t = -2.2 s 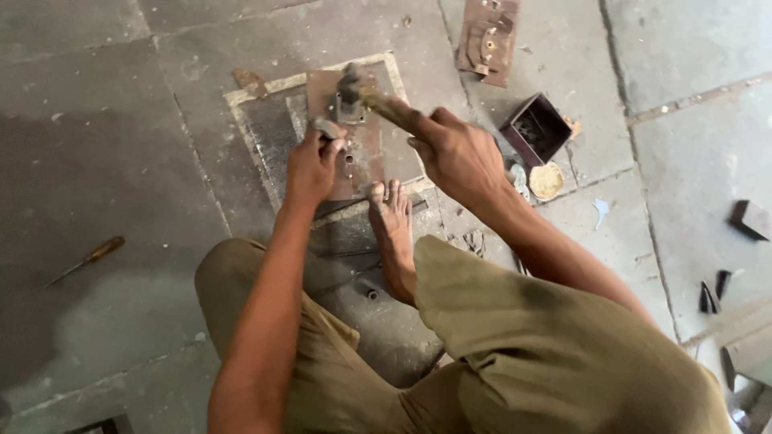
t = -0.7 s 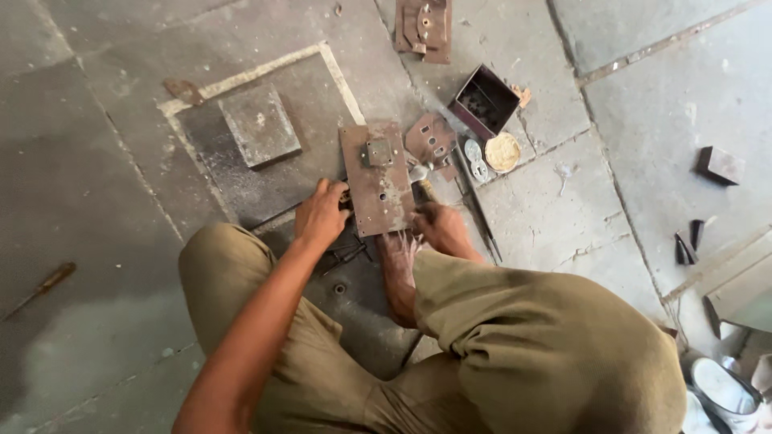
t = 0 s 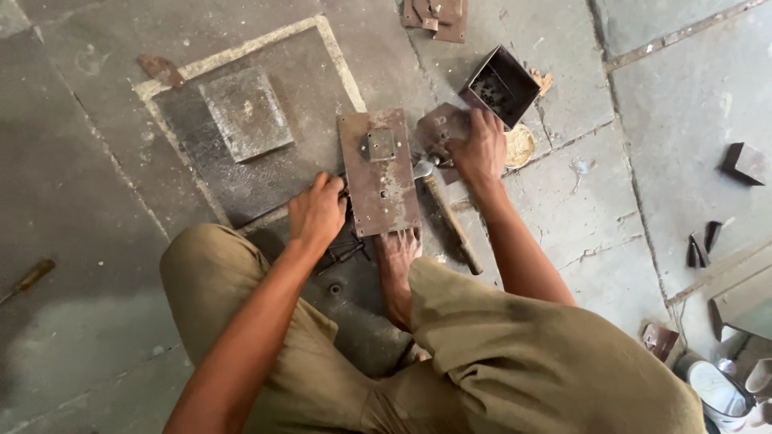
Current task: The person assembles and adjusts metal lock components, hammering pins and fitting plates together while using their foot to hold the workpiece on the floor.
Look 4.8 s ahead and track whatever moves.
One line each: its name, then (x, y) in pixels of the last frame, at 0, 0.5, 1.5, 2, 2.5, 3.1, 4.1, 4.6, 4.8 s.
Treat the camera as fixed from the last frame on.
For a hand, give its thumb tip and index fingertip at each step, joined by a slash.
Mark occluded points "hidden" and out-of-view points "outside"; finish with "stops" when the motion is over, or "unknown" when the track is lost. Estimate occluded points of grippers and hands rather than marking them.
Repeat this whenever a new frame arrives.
wooden-handled ball-peen hammer: (445, 211) (445, 211) (445, 211) (445, 211) (445, 211) (433, 194) (380, 106) (397, 139) (398, 129)
rounded rusty plate with three holes: (443, 133) (508, 195) (389, 190) (381, 194) (376, 196) (374, 181) (281, 115) (209, 114) (244, 118)
small brass cam: (341, 193) (344, 188) (366, 193) (377, 195) stops
left hand: (344, 197)/(338, 187) (346, 197)/(345, 180) (364, 188)/(364, 192) (365, 197)/(343, 181) (355, 192)/(334, 184) (344, 181)/(341, 176) (254, 120)/(203, 111) (189, 98)/(192, 89) (236, 96)/(238, 83)
right hand: (453, 139)/(466, 111) (519, 200)/(537, 178) (411, 198)/(418, 175) (411, 203)/(418, 189) (404, 197)/(412, 185) (432, 205)/(436, 194) (383, 152)/(382, 116) (400, 175)/(406, 138) (404, 171)/(411, 134)

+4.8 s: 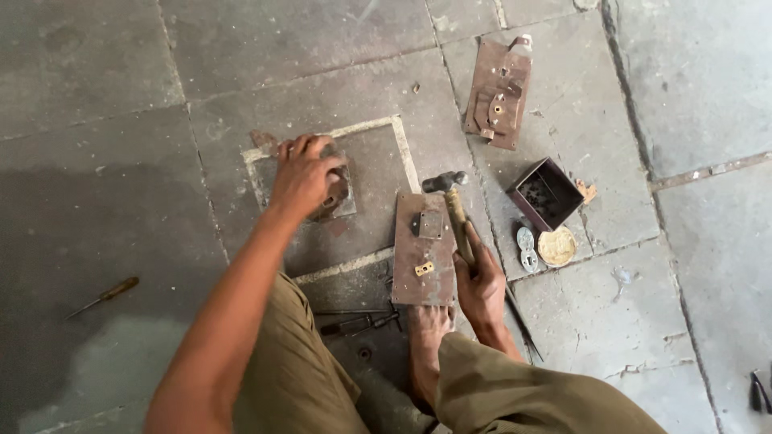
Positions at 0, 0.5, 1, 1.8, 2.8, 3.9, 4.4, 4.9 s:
wooden-handled ball-peen hammer: (457, 217) (415, 173) (413, 185) (384, 211) (515, 240) stops
rounded rusty plate with three holes: (328, 190) (330, 181) (318, 196) (315, 193) (442, 262) (434, 260) (441, 257) (441, 254)
left hand: (327, 173)/(331, 163) (326, 185)/(288, 170) (305, 198)/(291, 181) (309, 195)/(298, 182) (411, 266)/(394, 260) (418, 264)/(402, 266) (422, 266)/(417, 271) (422, 264)/(419, 267)
right hand: (460, 257)/(471, 225) (433, 227)/(432, 191) (428, 232)/(426, 196) (412, 233)/(395, 212) (458, 259)/(460, 252) (455, 265)/(452, 269) (453, 253)/(452, 265) (452, 250)/(449, 262)

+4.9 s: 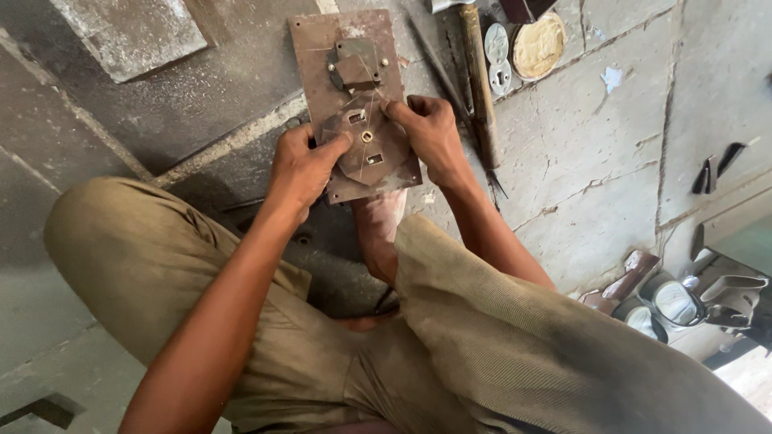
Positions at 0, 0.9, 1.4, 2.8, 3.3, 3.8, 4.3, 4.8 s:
wooden-handled ball-peen hammer: (479, 72) (479, 72) (479, 72) (507, 44) outside outside (386, 69) (401, 90)
rounded rusty plate with three holes: (367, 136) (364, 139) (365, 156) (144, 44) stops
short steel chisel: hidden hidden hidden hidden (269, 182) (64, 63) (77, 87) (140, 14)
left hand: (348, 135)/(346, 135) (349, 142)/(324, 135) (248, 51)/(177, 40) (237, 126)/(232, 117) (271, 195)/(257, 184) (86, 47)/(91, 69) (120, 73)/(111, 72) (164, 35)/(156, 7)
right hand: (391, 104)/(389, 121) (388, 106)/(408, 111) (376, 109)/(364, 76) (495, 94)/(520, 75) outside (415, 77)/(422, 75) (402, 146)/(413, 126) (407, 159)/(431, 161)

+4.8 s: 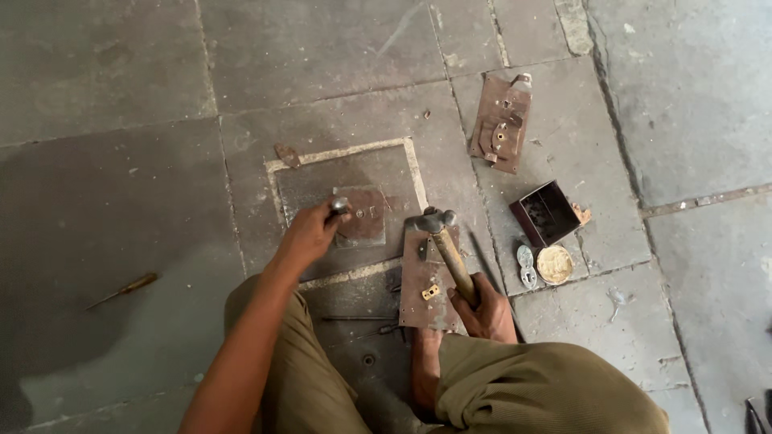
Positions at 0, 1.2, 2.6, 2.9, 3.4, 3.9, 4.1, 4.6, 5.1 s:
wooden-handled ball-peen hammer: (450, 254) (430, 228) (636, 107) (505, 195) (419, 252) (598, 160) (628, 224) (398, 236) (427, 244)
short steel chisel: (339, 207) (329, 192) (312, 215) (312, 217) (313, 206) (319, 216) (323, 216) (336, 211) (318, 211)
left hand: (346, 215)/(344, 207) (343, 209)/(333, 201) (326, 219)/(317, 209) (325, 220)/(320, 211) (328, 215)/(320, 208) (332, 218)/(324, 207) (335, 220)/(328, 207) (336, 222)/(330, 215) (327, 213)/(321, 202)
right hand: (451, 293)/(466, 299) (444, 272)/(456, 263) (527, 202)/(538, 203) (556, 203)/(564, 196) (434, 289)/(447, 281) (507, 207)/(511, 210) (635, 210)/(610, 214) (428, 262)/(435, 255) (428, 278)/(442, 277)

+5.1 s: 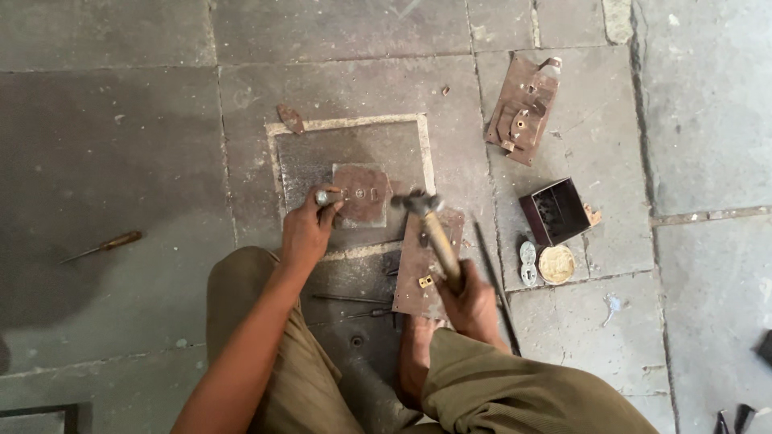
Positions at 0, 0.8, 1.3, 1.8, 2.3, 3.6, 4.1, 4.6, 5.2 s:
wooden-handled ball-peen hammer: (439, 241) (376, 294) (389, 326) stops
rounded rusty plate with three holes: (359, 193) (359, 193) (379, 196) (397, 177) (396, 176) (392, 183) (398, 188) (413, 267) (417, 256)
short steel chisel: (328, 197) (311, 203) (437, 247) (438, 191) (417, 181) (421, 183) (471, 232) (477, 240) (477, 240)
left hand: (337, 200)/(331, 188) (335, 207)/(326, 208) (375, 225)/(385, 165) (390, 164)/(373, 158) (388, 166)/(368, 154) (378, 171)/(363, 169) (382, 175)/(377, 174) (385, 229)/(398, 227) (403, 253)/(400, 258)
right hand: (438, 277)/(453, 278) (392, 332)/(403, 320) (449, 240)/(447, 225) (464, 198)/(468, 181) (453, 192)/(449, 172) (443, 197)/(440, 175) (483, 221)/(484, 199) (429, 249)/(425, 241) (436, 248)/(438, 240)

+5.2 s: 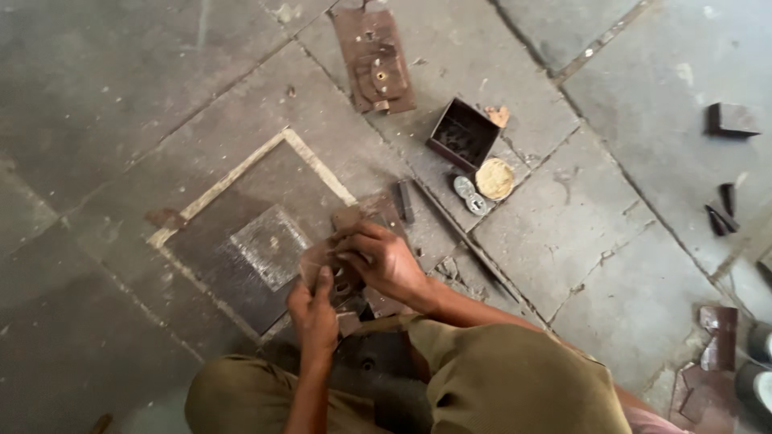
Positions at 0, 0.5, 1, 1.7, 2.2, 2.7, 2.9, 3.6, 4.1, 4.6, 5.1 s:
wooden-handled ball-peen hammer: (380, 324) (380, 324) (380, 324) (322, 305) (242, 250) (264, 237) (362, 196) stops
rounded rusty plate with three holes: (332, 271) (338, 266) (301, 267) (256, 255) (250, 255) (259, 256) (236, 252) (412, 214) (377, 268) (374, 274) (371, 272)
small brass cam: (385, 274) (385, 274) (385, 274) (385, 274) (385, 274) (385, 274) (385, 274) (379, 259) (374, 271) stops
left hand: (324, 269)/(330, 271) (330, 269)/(333, 263) (290, 271)/(286, 263) (239, 258)/(233, 267) (235, 259)/(231, 262) (241, 259)/(231, 263) (240, 264)/(229, 249) (375, 267)/(368, 255) (353, 272)/(335, 268) (359, 275)/(341, 276) (356, 274)/(342, 281)
right hand: (341, 256)/(337, 248) (343, 250)/(339, 245) (387, 234)/(378, 224) (361, 314)/(338, 295) (309, 269)/(281, 242) (332, 247)/(311, 221) (408, 214)/(395, 189) (431, 213)/(433, 194) (393, 264)/(393, 241) (393, 261)/(403, 256) (387, 248)/(392, 256)

